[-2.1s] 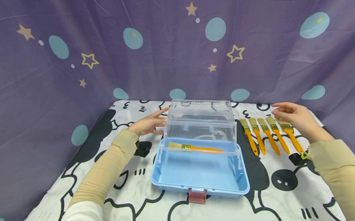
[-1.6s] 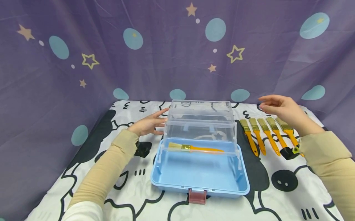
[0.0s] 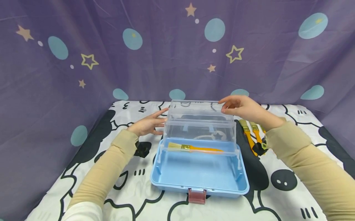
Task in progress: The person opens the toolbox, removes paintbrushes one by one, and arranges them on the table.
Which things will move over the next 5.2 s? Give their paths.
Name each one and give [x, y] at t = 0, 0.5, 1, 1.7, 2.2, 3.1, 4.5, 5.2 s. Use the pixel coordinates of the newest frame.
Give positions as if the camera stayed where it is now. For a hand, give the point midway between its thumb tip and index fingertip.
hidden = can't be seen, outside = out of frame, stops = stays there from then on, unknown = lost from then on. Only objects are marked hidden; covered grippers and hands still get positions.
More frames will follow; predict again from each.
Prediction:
right hand: [216, 108] [204, 119] [196, 127] [191, 138] [192, 142] [192, 145] [192, 148] [192, 148]

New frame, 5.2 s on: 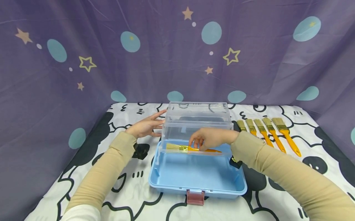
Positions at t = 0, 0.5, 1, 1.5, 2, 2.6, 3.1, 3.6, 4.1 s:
narrow paintbrush with orange handle: [192, 149] [193, 148] [193, 146] [193, 143] [195, 137] [204, 133] [216, 127] [233, 125] [258, 120]
right hand: [190, 149] [190, 149] [190, 145] [190, 142] [193, 137] [203, 134] [216, 128] [233, 126] [257, 121]

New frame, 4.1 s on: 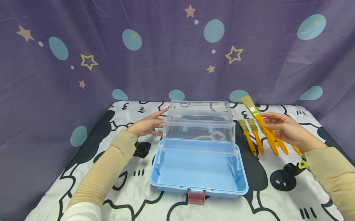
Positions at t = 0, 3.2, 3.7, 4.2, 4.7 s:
narrow paintbrush with orange handle: [260, 120] hidden [300, 137] stops

